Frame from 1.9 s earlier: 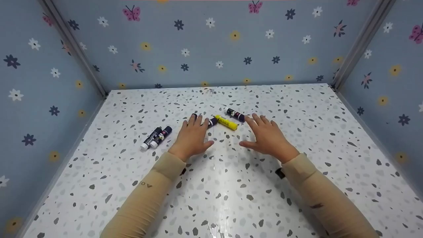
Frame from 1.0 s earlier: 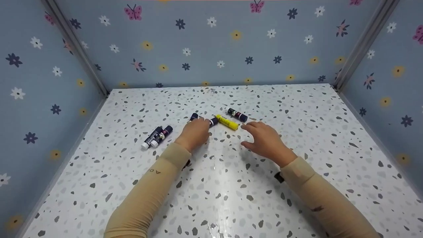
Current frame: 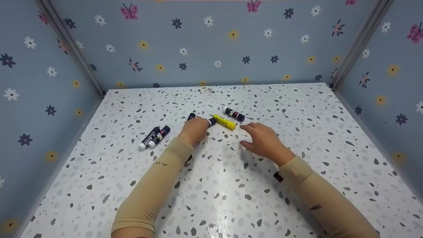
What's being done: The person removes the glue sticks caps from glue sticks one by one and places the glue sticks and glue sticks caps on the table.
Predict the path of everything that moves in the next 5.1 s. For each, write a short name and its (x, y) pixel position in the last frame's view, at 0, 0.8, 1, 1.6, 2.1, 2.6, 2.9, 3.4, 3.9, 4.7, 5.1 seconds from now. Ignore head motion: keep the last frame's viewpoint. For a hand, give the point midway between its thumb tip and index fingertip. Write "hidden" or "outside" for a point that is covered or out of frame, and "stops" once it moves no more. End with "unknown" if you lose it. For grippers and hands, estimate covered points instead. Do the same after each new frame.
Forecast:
dark blue glue stick: (208, 123) (212, 120) (218, 122) (230, 130) (231, 132) (231, 132) (231, 134) (229, 136) (229, 139) (197, 131) (198, 131)
dark blue glue stick cap: (212, 121) (218, 119) (223, 121) (236, 129) (238, 131) (238, 132) (237, 134) (234, 137) (235, 139) (258, 126) (255, 127)
left hand: (201, 126) (203, 125) (207, 125) (218, 129) (219, 130) (220, 128) (220, 132) (218, 136) (218, 140) (188, 135) (191, 134)
right hand: (235, 132) (233, 120) (231, 120) (228, 127) (232, 131) (231, 132) (229, 135) (226, 136) (227, 139) (250, 127) (247, 126)

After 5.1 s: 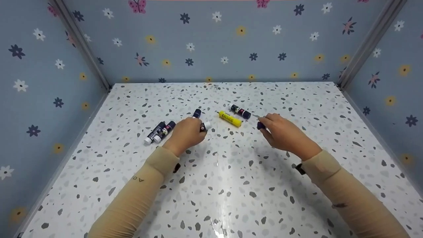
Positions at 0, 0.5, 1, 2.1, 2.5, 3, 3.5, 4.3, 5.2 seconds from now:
dark blue glue stick: (204, 127) (207, 128) (212, 130) (215, 135) (218, 146) (219, 165) (217, 170) stops
dark blue glue stick cap: (261, 125) (252, 140) (245, 161) (243, 175) stops
left hand: (197, 130) (208, 131) (211, 132) (215, 138) (217, 148) (216, 166) (215, 172) (212, 170) (210, 156)
right hand: (254, 123) (246, 139) (240, 159) (239, 175) (238, 176) (237, 176) (237, 175) (236, 174) (235, 146)

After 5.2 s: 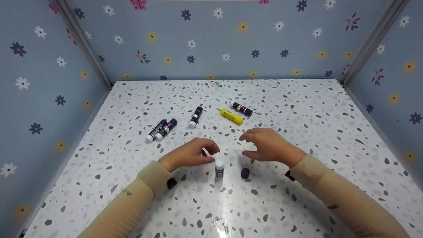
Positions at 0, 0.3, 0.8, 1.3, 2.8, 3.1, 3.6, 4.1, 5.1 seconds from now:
yellow glue stick: (230, 116) (230, 116) (230, 116) (229, 115) (228, 106) (228, 109) (229, 113) (231, 113) (232, 116)
yellow glue stick cap: (239, 120) (239, 120) (239, 120) (237, 119) (237, 108) (238, 109) (237, 113) (240, 114) (240, 117)
left hand: (212, 153) (210, 144) (210, 134) (211, 129) (217, 107) (220, 105) (221, 107) (222, 110) (222, 115)
right hand: (236, 144) (236, 132) (232, 118) (230, 116) (230, 107) (230, 108) (229, 112) (232, 112) (232, 116)

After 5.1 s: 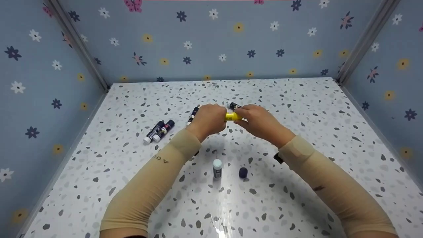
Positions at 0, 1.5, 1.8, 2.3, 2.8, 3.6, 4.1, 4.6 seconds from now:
yellow glue stick: (229, 116) (215, 111) (213, 112) (214, 113) (212, 120) (216, 123) (218, 131) (218, 146)
yellow glue stick cap: (237, 116) (242, 123) (241, 132) (240, 147) (240, 155) (240, 157) stops
left hand: (219, 116) (208, 115) (211, 114) (215, 115) (215, 121) (215, 124) (215, 133) (215, 147)
right hand: (229, 116) (237, 121) (237, 131) (236, 147) (235, 153) (234, 156) stops

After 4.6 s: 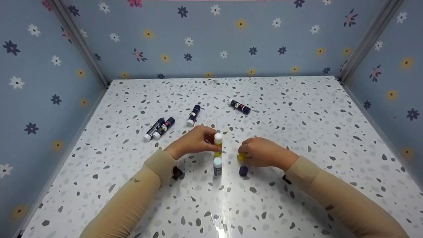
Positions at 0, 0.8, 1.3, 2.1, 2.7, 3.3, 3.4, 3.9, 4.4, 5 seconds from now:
left hand: (216, 145) (213, 151) (214, 152) (210, 145) (212, 130) (211, 121) (210, 121) (209, 120) (207, 117) (207, 114)
right hand: (237, 155) (236, 155) (234, 154) (237, 139) (240, 116) (238, 106) (239, 105) (239, 105) (239, 108) (240, 108)

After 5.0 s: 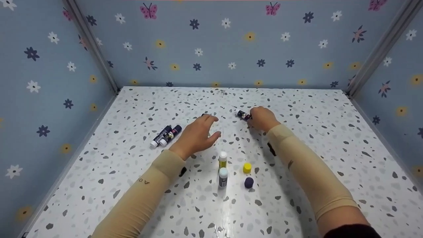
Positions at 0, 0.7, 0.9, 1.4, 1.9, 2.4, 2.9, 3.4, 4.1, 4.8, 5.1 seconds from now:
dark blue glue stick: (243, 115) (240, 111) (238, 111) (236, 117) (236, 124) (236, 124) (235, 125) (234, 126) (233, 129) (229, 129) (221, 128)
dark blue glue stick cap: (250, 118) (251, 114) (250, 114) (248, 119) (247, 125) (246, 125) (245, 126) (244, 127) (243, 130) (248, 130) (253, 132)
left hand: (215, 123) (220, 116) (222, 115) (227, 115) (226, 118) (224, 121) (223, 123) (221, 126) (220, 129) (215, 131) (211, 130)
right hand: (246, 118) (244, 114) (242, 115) (238, 118) (236, 125) (235, 124) (237, 125) (236, 127) (235, 129) (240, 129) (244, 131)

